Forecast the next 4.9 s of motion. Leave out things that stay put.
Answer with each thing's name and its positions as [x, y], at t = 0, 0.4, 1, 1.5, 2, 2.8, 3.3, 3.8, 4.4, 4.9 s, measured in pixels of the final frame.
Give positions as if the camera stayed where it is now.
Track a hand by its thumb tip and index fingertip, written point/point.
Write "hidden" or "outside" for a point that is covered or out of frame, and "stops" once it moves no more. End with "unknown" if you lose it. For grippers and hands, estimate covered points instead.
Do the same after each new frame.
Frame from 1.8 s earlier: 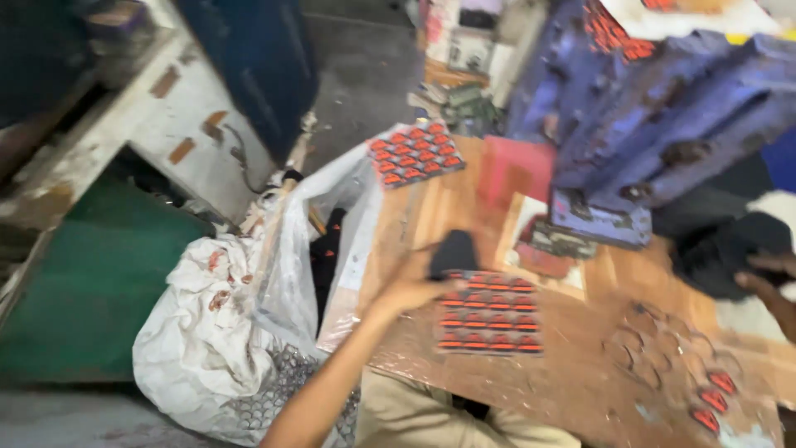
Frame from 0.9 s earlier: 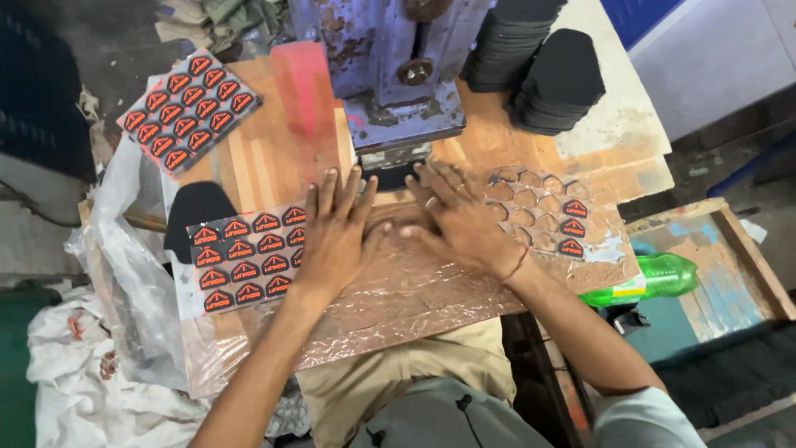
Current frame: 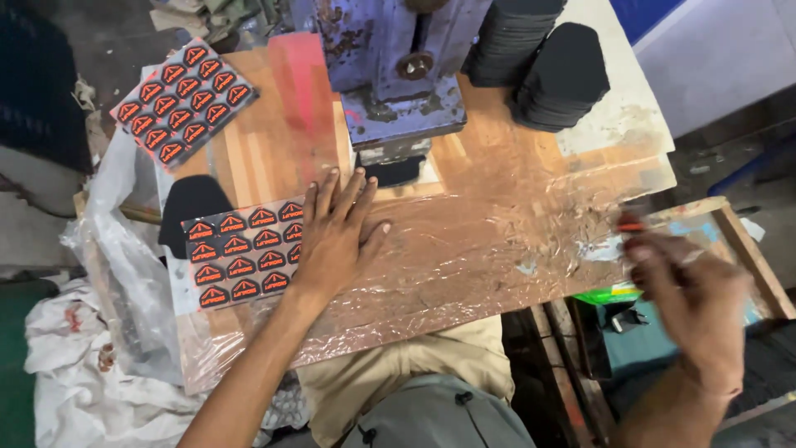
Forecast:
nearly full clear sheet of orange logos: [246, 255] [246, 255] [246, 255] [246, 255] [208, 277] [340, 311] [493, 217] [489, 222] [551, 210] [551, 210]
nearly empty clear sheet of orange logos: [585, 224] [338, 224] [348, 173] [349, 175] [345, 172] [345, 172] [345, 172] [345, 172] [333, 180] [211, 248]
black fabric piece: [195, 212] [195, 212] [195, 212] [195, 212] [141, 235] [357, 226] [240, 243] hidden hidden hidden
black fabric piece: [392, 172] [392, 172] [392, 172] [392, 172] [392, 172] [392, 172] [392, 172] [392, 172] [335, 146] [240, 207]
black fabric piece: hidden hidden hidden hidden hidden hidden hidden hidden [562, 51] [408, 227]
left hand: [384, 228]/[369, 181] [382, 230]/[369, 177] [379, 219]/[372, 176] [379, 222]/[372, 175] [170, 262]/[148, 254] [359, 221]/[350, 215] [240, 246]/[186, 205] [319, 186]/[263, 125] [358, 179]/[307, 102] [248, 235]/[196, 172]
right hand: [634, 250]/[632, 238] [391, 227]/[373, 208] [410, 191]/[413, 168] [408, 192]/[411, 170] [463, 262]/[461, 237] [403, 346]/[399, 323] [533, 210]/[535, 190] [538, 199]/[537, 187] [569, 102]/[579, 71] [426, 290]/[434, 245]

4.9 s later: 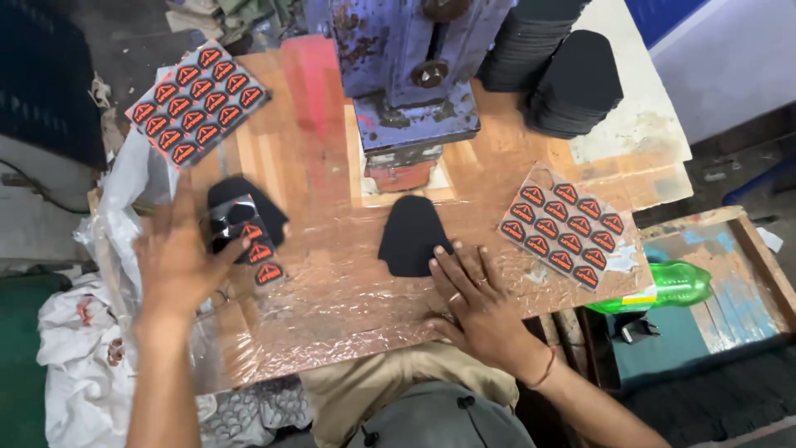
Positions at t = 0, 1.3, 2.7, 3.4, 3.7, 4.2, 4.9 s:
nearly full clear sheet of orange logos: [562, 228] hidden [436, 172] [438, 170] [439, 171] [440, 171] [444, 177]
nearly empty clear sheet of orange logos: [218, 255] [203, 256] [203, 256] [203, 256] [203, 256] [203, 256] [184, 269]
black fabric piece: [246, 214] [237, 208] [237, 208] [237, 208] [237, 208] [237, 208] [205, 219]
black fabric piece: [414, 236] [391, 175] stops
left hand: [254, 242]/[204, 179] [382, 223]/[366, 178] [407, 235]/[399, 184] [400, 211]/[370, 164] [398, 223]/[383, 181] [397, 221]/[385, 182] [214, 237]/[164, 206]

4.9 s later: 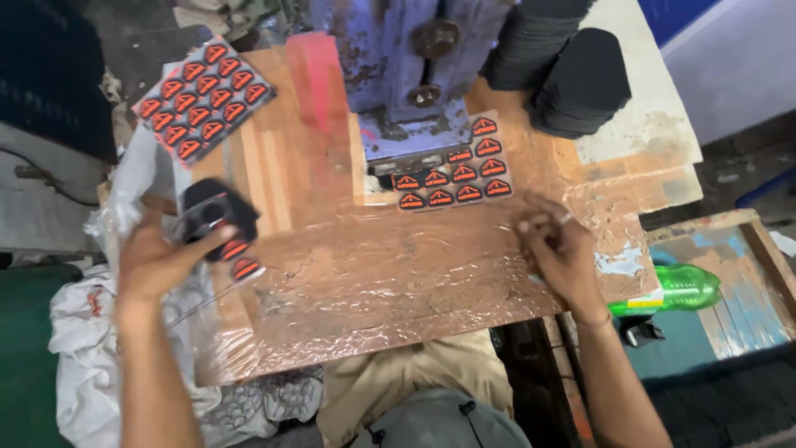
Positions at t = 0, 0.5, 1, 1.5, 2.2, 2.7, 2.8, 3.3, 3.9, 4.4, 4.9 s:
nearly full clear sheet of orange logos: [453, 169] [453, 169] [453, 169] [453, 169] [440, 171] [336, 268] [314, 272] [244, 233] stops
nearly empty clear sheet of orange logos: [199, 264] [339, 322] hidden hidden [558, 233] [558, 233] [558, 233] [558, 233] [558, 233] [558, 233] [551, 257]
black fabric piece: [220, 215] [366, 251] [385, 236] [176, 247] hidden hidden hidden hidden hidden hidden hidden
black fabric piece: [396, 180] [396, 180] [396, 180] [396, 180] [374, 168] [272, 246] [255, 249] [192, 217] stops
black fabric piece: hidden hidden hidden hidden hidden [579, 84] [598, 73] [389, 208] [399, 171] [404, 177] [404, 177]
left hand: [229, 233]/[182, 202] [366, 264]/[377, 244] [382, 233]/[374, 223] [160, 261]/[145, 257] [400, 173]/[369, 118] [294, 268]/[279, 244] [275, 268]/[262, 244] [347, 229]/[304, 170] [378, 186]/[373, 165] [392, 221]/[381, 179] [391, 229]/[384, 188]
right hand: [520, 231]/[525, 197] [385, 303]/[377, 280] [434, 201]/[431, 192] unknown

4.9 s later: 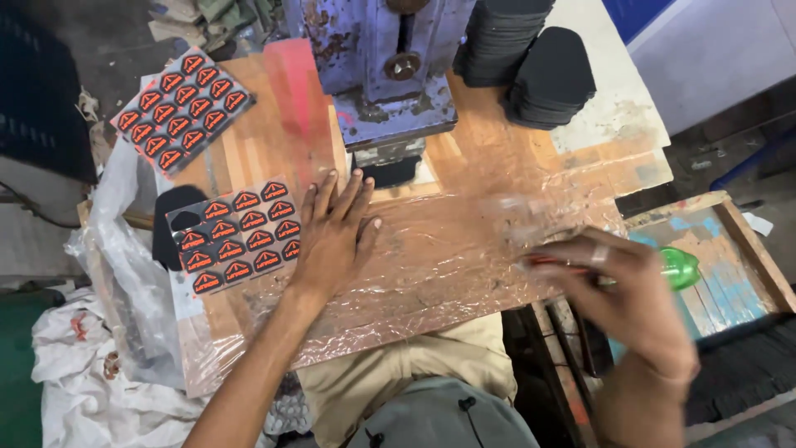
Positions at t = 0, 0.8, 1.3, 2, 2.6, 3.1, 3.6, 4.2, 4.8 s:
nearly full clear sheet of orange logos: [238, 235] [238, 235] [238, 235] [238, 235] [366, 291] [377, 290] [525, 199] [543, 219] [544, 212]
nearly empty clear sheet of orange logos: [535, 236] [341, 155] [338, 158] [329, 156] [329, 156] [329, 156] [329, 156] [336, 165] [259, 231]
black fabric piece: [179, 224] [179, 224] [179, 224] [179, 224] [303, 269] [309, 239] [98, 255] hidden hidden
black fabric piece: [389, 173] [389, 173] [389, 173] [389, 173] [389, 173] [389, 173] [389, 173] [395, 172] [302, 224]
left hand: [377, 222]/[368, 181] [379, 217]/[367, 178] [383, 215]/[367, 169] [299, 225]/[265, 195] [324, 294]/[306, 264] [327, 269]/[279, 198] [137, 259]/[96, 236] [372, 212]/[391, 180] [288, 271]/[298, 251]
right hand: [549, 261]/[544, 247] [415, 179]/[415, 166] [408, 181]/[409, 168] [427, 218]/[425, 206] [404, 287]/[400, 226] [424, 272]/[419, 265] [567, 201]/[582, 183] [592, 206]/[603, 191] [571, 102]/[575, 89]

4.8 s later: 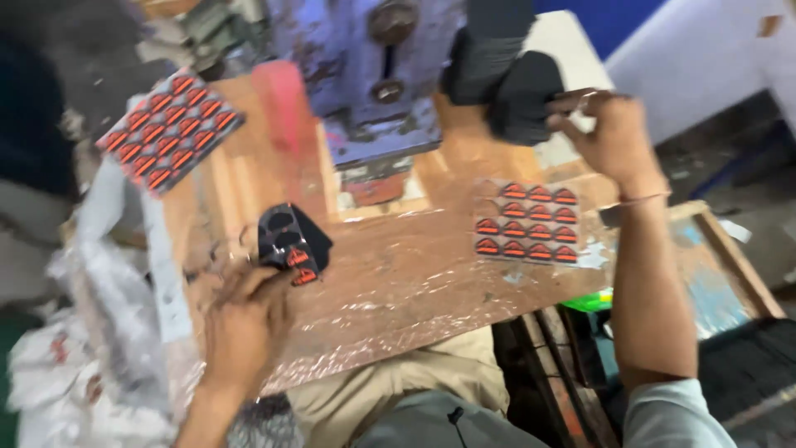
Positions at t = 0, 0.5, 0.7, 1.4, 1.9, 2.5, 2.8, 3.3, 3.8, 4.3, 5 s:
nearly full clear sheet of orange logos: [527, 223] [527, 223] [527, 223] [530, 217] [411, 236] [421, 166] stops
nearly empty clear sheet of orange logos: [252, 249] [206, 264] [206, 264] [206, 264] [206, 264] [206, 264] [206, 264] [206, 264] [282, 292] [329, 302] [488, 221]
black fabric piece: [296, 240] [244, 240] [244, 240] [244, 240] [244, 240] [244, 240] [244, 240] [244, 240] [309, 274] [351, 255] [207, 283]
black fabric piece: [529, 87] [393, 201] [381, 185] stops
left hand: [282, 288]/[292, 267] [349, 253]/[319, 199] [372, 227]/[356, 180] [373, 232]/[359, 190] [369, 236]/[359, 195] [366, 228]/[366, 192] [368, 227]/[368, 194] [366, 228]/[366, 194] [296, 262]/[280, 237] [346, 236]/[348, 246] [255, 294]/[246, 274]
right hand: [557, 116]/[560, 104] [410, 280]/[415, 221] [404, 239]/[403, 185] [523, 232]/[573, 197] [458, 238]/[454, 224] [446, 157]/[447, 148] [447, 158]/[446, 147] [447, 159]/[448, 147] [456, 265]/[455, 248] [368, 272]/[367, 261] [545, 212]/[543, 209]

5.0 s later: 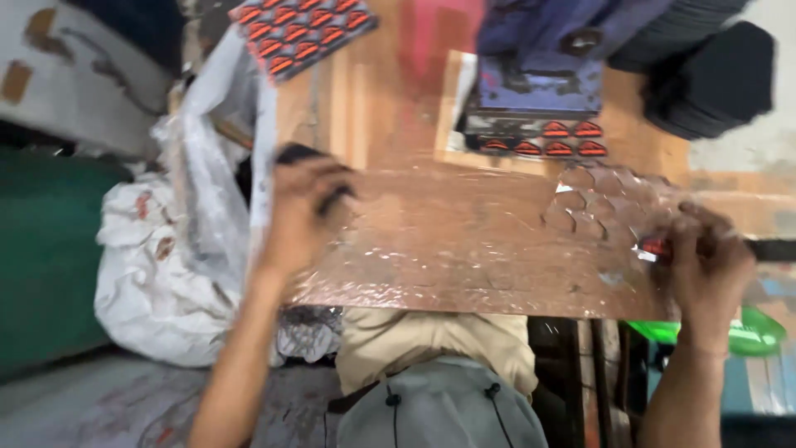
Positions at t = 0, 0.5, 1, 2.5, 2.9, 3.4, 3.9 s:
nearly full clear sheet of orange logos: [544, 134] [544, 133] [483, 149] [338, 150] stops
nearly empty clear sheet of orange logos: [612, 214] [626, 217] [696, 226] [696, 226] [705, 264] [452, 118] [462, 92]
black fabric piece: [488, 143] [480, 121] [439, 114] [282, 140] stops
black fabric piece: hidden hidden [794, 54] [519, 130] stops
left hand: [351, 201]/[351, 179] [492, 139]/[461, 63] [458, 153]/[450, 73] [491, 183]/[490, 128] [490, 186]/[497, 139] [478, 182]/[484, 141] [491, 185]/[497, 132]
right hand: [687, 227]/[684, 224] [706, 232]/[721, 220] [751, 126]/[794, 81] [572, 214]/[596, 175] [740, 293]/[744, 280] [504, 141]/[502, 122] [524, 126]/[525, 138]

